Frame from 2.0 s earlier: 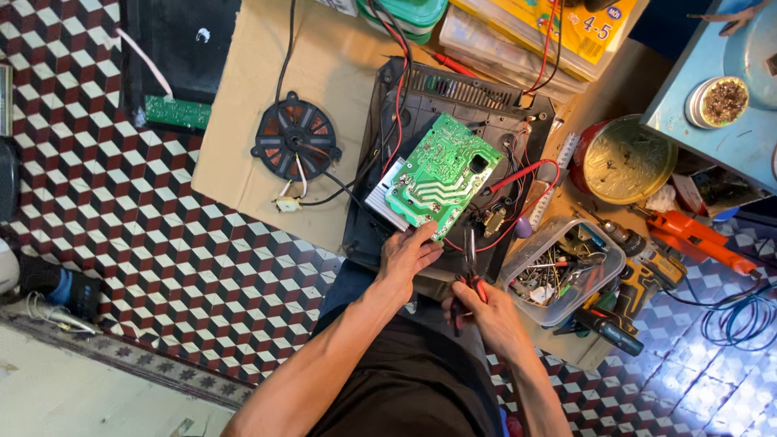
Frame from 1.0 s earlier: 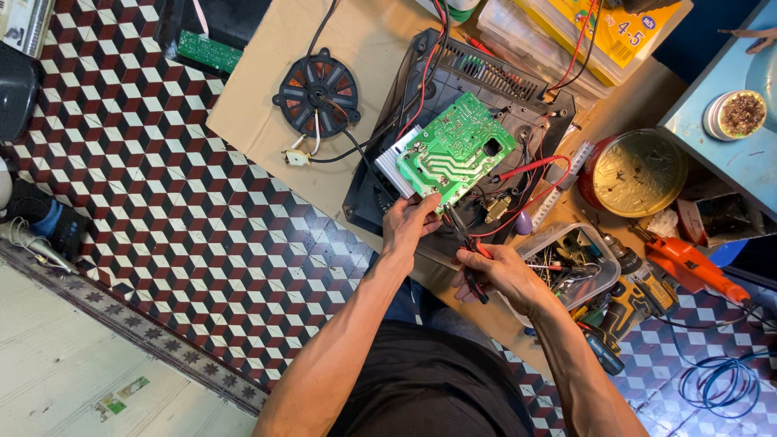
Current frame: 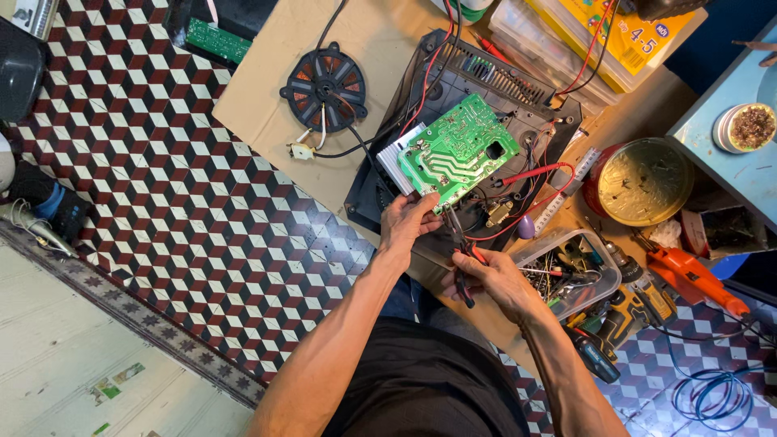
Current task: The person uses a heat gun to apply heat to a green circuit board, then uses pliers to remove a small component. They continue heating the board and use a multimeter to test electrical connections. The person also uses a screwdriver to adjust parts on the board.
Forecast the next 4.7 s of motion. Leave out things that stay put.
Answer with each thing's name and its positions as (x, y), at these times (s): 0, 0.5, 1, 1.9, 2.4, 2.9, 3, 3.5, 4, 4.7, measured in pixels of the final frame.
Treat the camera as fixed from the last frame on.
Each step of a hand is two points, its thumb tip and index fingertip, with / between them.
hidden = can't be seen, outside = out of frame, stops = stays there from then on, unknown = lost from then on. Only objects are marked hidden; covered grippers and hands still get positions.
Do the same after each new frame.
green circuit board with heat sink: (456, 153) (454, 150) (454, 148) (455, 150) (455, 150) (450, 147) (449, 148) (459, 114) (470, 113) (493, 151)
red and black needle-nose pliers: (463, 250) (461, 244) (457, 243) (460, 243) (461, 243) (455, 237) (455, 236) (497, 218) (474, 248) (455, 260)
left hand: (435, 196)/(428, 196) (434, 195)/(429, 193) (435, 194)/(429, 192) (434, 192)/(430, 189) (434, 192)/(430, 190) (430, 210)/(426, 180) (433, 208)/(427, 178) (451, 144)/(441, 115) (453, 132)/(448, 102) (473, 144)/(471, 112)
right hand: (459, 252)/(452, 270) (454, 255)/(462, 262) (450, 248)/(450, 263) (458, 243)/(456, 266) (460, 241)/(458, 264) (452, 237)/(448, 261) (456, 237)/(451, 262) (500, 229)/(476, 243) (456, 264)/(472, 267) (684, 382)/(680, 379)

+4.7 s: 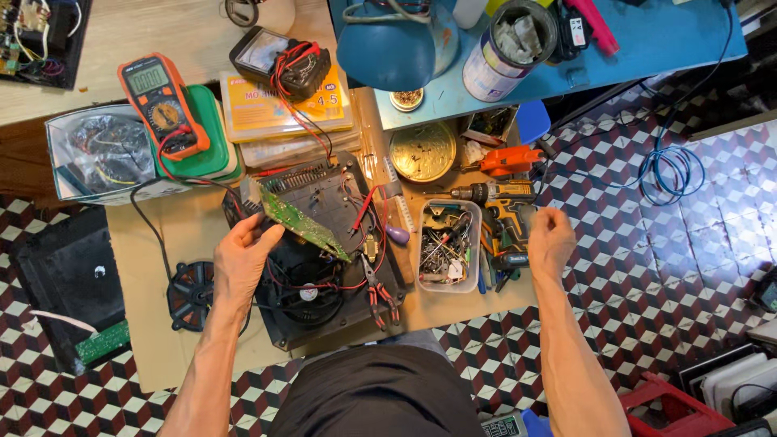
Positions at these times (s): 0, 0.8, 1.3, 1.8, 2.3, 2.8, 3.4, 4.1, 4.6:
orange soldering gun: (509, 160) (525, 161) (534, 213) (394, 218) (384, 218) stops
left hand: (278, 231)/(266, 215) (274, 219)/(262, 203) (278, 213)/(273, 198) (272, 211)/(264, 197) (276, 210)/(268, 197) stops
right hand: (542, 211)/(544, 211) (532, 151)/(514, 147) (492, 227)/(487, 215) (351, 241)/(356, 234) (341, 239)/(346, 243) (342, 240)/(346, 236) (337, 238)/(342, 245) stops

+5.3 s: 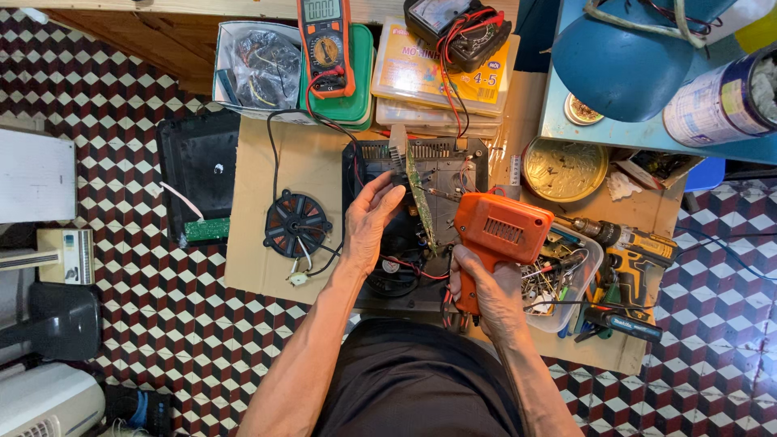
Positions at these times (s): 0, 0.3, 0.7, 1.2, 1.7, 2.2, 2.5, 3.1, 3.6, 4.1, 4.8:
left hand: (398, 192)/(394, 173) (400, 192)/(398, 175) (398, 190)/(396, 173) (403, 193)/(400, 177) (406, 194)/(397, 174) (403, 190)/(395, 177) (406, 193)/(396, 180) (408, 188)/(394, 188) (389, 190)/(378, 186) (393, 185)/(387, 175) (395, 184)/(390, 173)
right hand: (460, 253)/(457, 259) (460, 252)/(457, 259) (460, 252)/(458, 254) (462, 251)/(459, 249) (463, 250)/(461, 254) (464, 248)/(464, 247) (464, 248)/(462, 255) (462, 250)/(456, 261) (459, 245)/(452, 253) stops

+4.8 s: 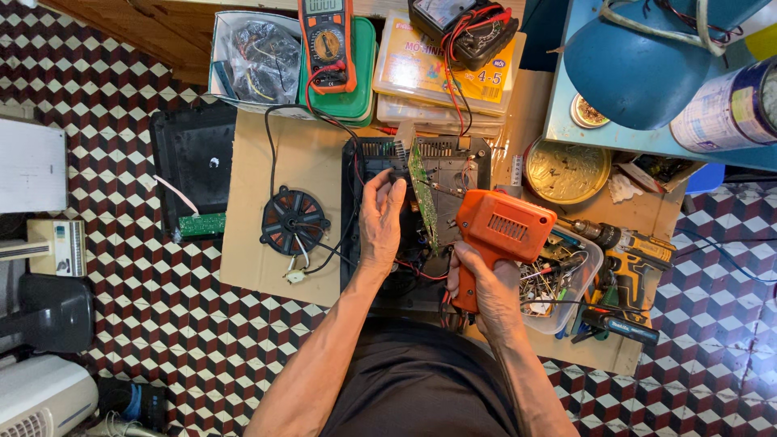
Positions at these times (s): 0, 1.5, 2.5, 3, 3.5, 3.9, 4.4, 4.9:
green circuit board with heat sink: (421, 192) (422, 191) (424, 191) (406, 190) (376, 212) (385, 218) (378, 225) (387, 233)
orange soldering gun: (500, 233) (499, 230) (501, 231) (472, 224) (436, 238) (431, 264) (396, 305) (379, 306)
left hand: (398, 185)/(393, 172) (407, 189)/(390, 164) (398, 181)/(401, 187) (371, 178)/(376, 189) (336, 231)/(347, 226) (347, 252)/(347, 234) (338, 250)/(331, 233) (334, 250)/(346, 239)
right hand: (460, 247)/(457, 250) (462, 244)/(460, 245) (464, 243)/(461, 251) (440, 240)/(441, 237) (409, 260)/(409, 253) (401, 284)/(405, 280) (358, 306)/(363, 310) (345, 305)/(350, 309)

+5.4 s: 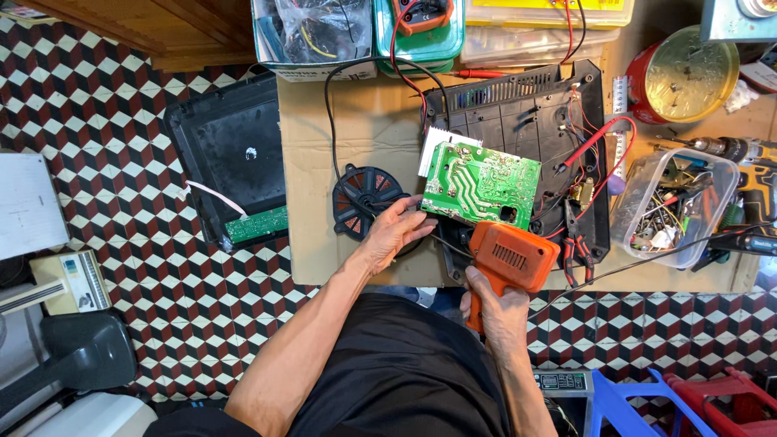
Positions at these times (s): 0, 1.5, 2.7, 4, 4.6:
orange soldering gun: (509, 262) (508, 259) (510, 257) (586, 317) (761, 361)
small black box capacitor: hidden hidden hidden (412, 198) (516, 214)
left hand: (419, 214)/(426, 199) (434, 218)/(432, 189) (429, 220)/(426, 197) (422, 214)/(405, 181) (523, 236)/(513, 193)
right hand: (471, 270)/(473, 270) (469, 269)/(473, 269) (473, 268)/(476, 267) (539, 309)/(531, 304) (699, 349)/(681, 337)

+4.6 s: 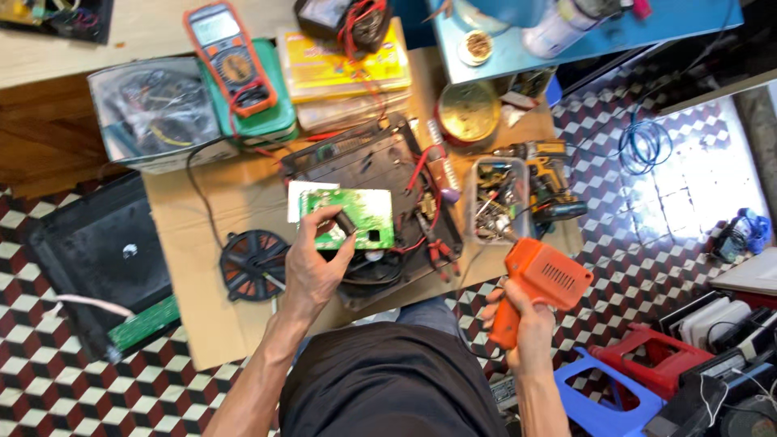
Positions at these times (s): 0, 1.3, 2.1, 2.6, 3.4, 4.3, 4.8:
red and black needle-nose pliers: (437, 249) (417, 237) (483, 183) (474, 141) (481, 144) (475, 153) (482, 158)
orange soldering gun: (543, 280) (509, 166) stops
small black box capacitor: (344, 223) (376, 222) (441, 115) (450, 119) (469, 121) (443, 119) (447, 121)
left hand: (355, 239)/(335, 209) (385, 228)/(358, 211) (447, 122)/(430, 113) (457, 124)/(443, 113) (474, 128)/(461, 117) (448, 120)/(434, 120) (451, 125)/(442, 120)
right hand: (513, 288)/(505, 286) (425, 257)/(439, 238) (486, 183)/(467, 184) (482, 147)/(478, 123) (489, 147)/(484, 126) (480, 160)/(478, 132) (485, 161)/(484, 140)

